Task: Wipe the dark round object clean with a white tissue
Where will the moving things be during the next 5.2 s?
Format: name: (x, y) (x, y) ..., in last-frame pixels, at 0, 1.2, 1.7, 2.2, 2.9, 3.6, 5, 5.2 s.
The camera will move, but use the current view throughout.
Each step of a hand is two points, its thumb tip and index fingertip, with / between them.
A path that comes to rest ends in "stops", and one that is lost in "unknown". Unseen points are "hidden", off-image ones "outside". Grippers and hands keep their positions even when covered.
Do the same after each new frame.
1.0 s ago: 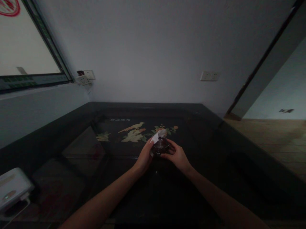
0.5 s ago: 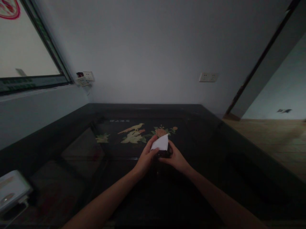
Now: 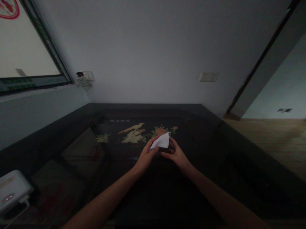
dark round glass ashtray: (167, 149) hidden hidden hidden hidden (167, 149) (171, 145) (174, 144)
white tissue: (162, 141) (164, 141) (169, 146) (167, 143) (169, 148) (157, 139) (162, 141) (164, 144)
left hand: (159, 148)/(159, 137) (167, 160)/(165, 140) (165, 160)/(170, 144) (164, 160)/(169, 143) (163, 163)/(171, 146) (159, 150)/(164, 146) (161, 153)/(167, 146) (163, 158)/(168, 147)
right hand: (162, 154)/(167, 137) (166, 146)/(161, 144) (175, 140)/(168, 139) unknown

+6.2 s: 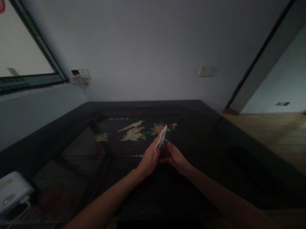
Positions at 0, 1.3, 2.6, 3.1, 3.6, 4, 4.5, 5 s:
dark round glass ashtray: (165, 149) (168, 144) (165, 150) (171, 144) (168, 144) (166, 148) (172, 142) (164, 148)
white tissue: (162, 137) (161, 138) (161, 141) (165, 143) (161, 140) (162, 141) (163, 143) (159, 140)
left hand: (159, 147)/(163, 136) (159, 150)/(163, 140) (160, 150)/(166, 144) (161, 154)/(167, 144) (161, 150)/(166, 142) (161, 152)/(166, 143) (161, 153)/(168, 147) (160, 148)/(164, 143)
right hand: (167, 143)/(162, 146) (172, 138)/(165, 141) (167, 142)/(161, 144) (173, 136)/(167, 140) (171, 138)/(165, 140) (167, 140)/(162, 142) (174, 135)/(169, 137) (165, 142)/(162, 144)

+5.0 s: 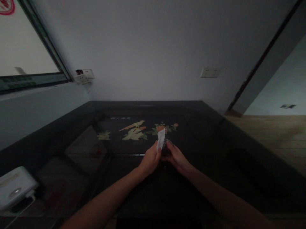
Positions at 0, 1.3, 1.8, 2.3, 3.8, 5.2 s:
dark round glass ashtray: (165, 148) (168, 146) (167, 152) (170, 143) (173, 141) (171, 140)
white tissue: (161, 139) (163, 140) (164, 141) (159, 140) (165, 144) (163, 140)
left hand: (161, 148)/(165, 143) (162, 150)/(167, 141) (163, 153)/(168, 142) (162, 149)/(166, 146) (166, 157)/(170, 144) (162, 148)/(166, 143)
right hand: (166, 142)/(163, 144) (171, 139)/(164, 141) (167, 143)/(161, 144) (174, 137)/(168, 139) (176, 135)/(168, 138) (173, 136)/(172, 135)

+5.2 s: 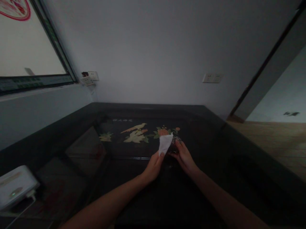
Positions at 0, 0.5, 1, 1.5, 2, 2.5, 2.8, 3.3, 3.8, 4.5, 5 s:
dark round glass ashtray: (175, 144) (189, 135) (189, 136) stops
white tissue: (165, 144) (164, 147) (166, 148) (167, 150) (167, 150) (168, 151) (166, 149) (169, 152) (175, 154) (197, 160) (197, 159)
left hand: (164, 151)/(168, 147) (160, 148)/(162, 146) (161, 149)/(162, 144) (162, 150)/(163, 145) (162, 151)/(164, 146) (164, 150)/(164, 146) (162, 147)/(164, 147) (165, 150)/(167, 153) (166, 152)/(169, 151) stops
right hand: (176, 140)/(174, 139) (182, 139)/(191, 127) (182, 140)/(191, 131) (182, 140)/(191, 131) (181, 140)/(190, 131) (181, 140)/(190, 131) (183, 137)/(191, 129) (172, 147)/(171, 142) (178, 148)/(180, 147) (196, 153)/(196, 150) (197, 149)/(195, 147)

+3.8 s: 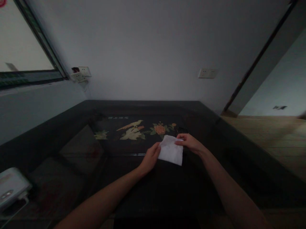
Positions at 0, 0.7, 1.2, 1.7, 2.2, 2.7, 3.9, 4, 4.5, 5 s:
white tissue: (171, 149) (192, 154) (193, 153) (193, 153) (189, 153) (186, 152) (190, 153) stops
left hand: (162, 147)/(165, 146) (164, 149)/(165, 144) (164, 150)/(166, 145) (164, 150)/(166, 145) (164, 150)/(167, 146) (164, 150)/(168, 148) (154, 139)/(158, 133) (155, 140)/(160, 134) (166, 152)/(174, 146) (163, 148)/(173, 150)
right hand: (174, 144)/(176, 142) (192, 147)/(192, 144) (192, 143)/(191, 142) (193, 143)/(192, 141) (190, 142)/(191, 141) (180, 152)/(175, 147) (157, 151)/(158, 134) (152, 157)/(154, 135) (150, 177)/(146, 148) (146, 160)/(142, 158)

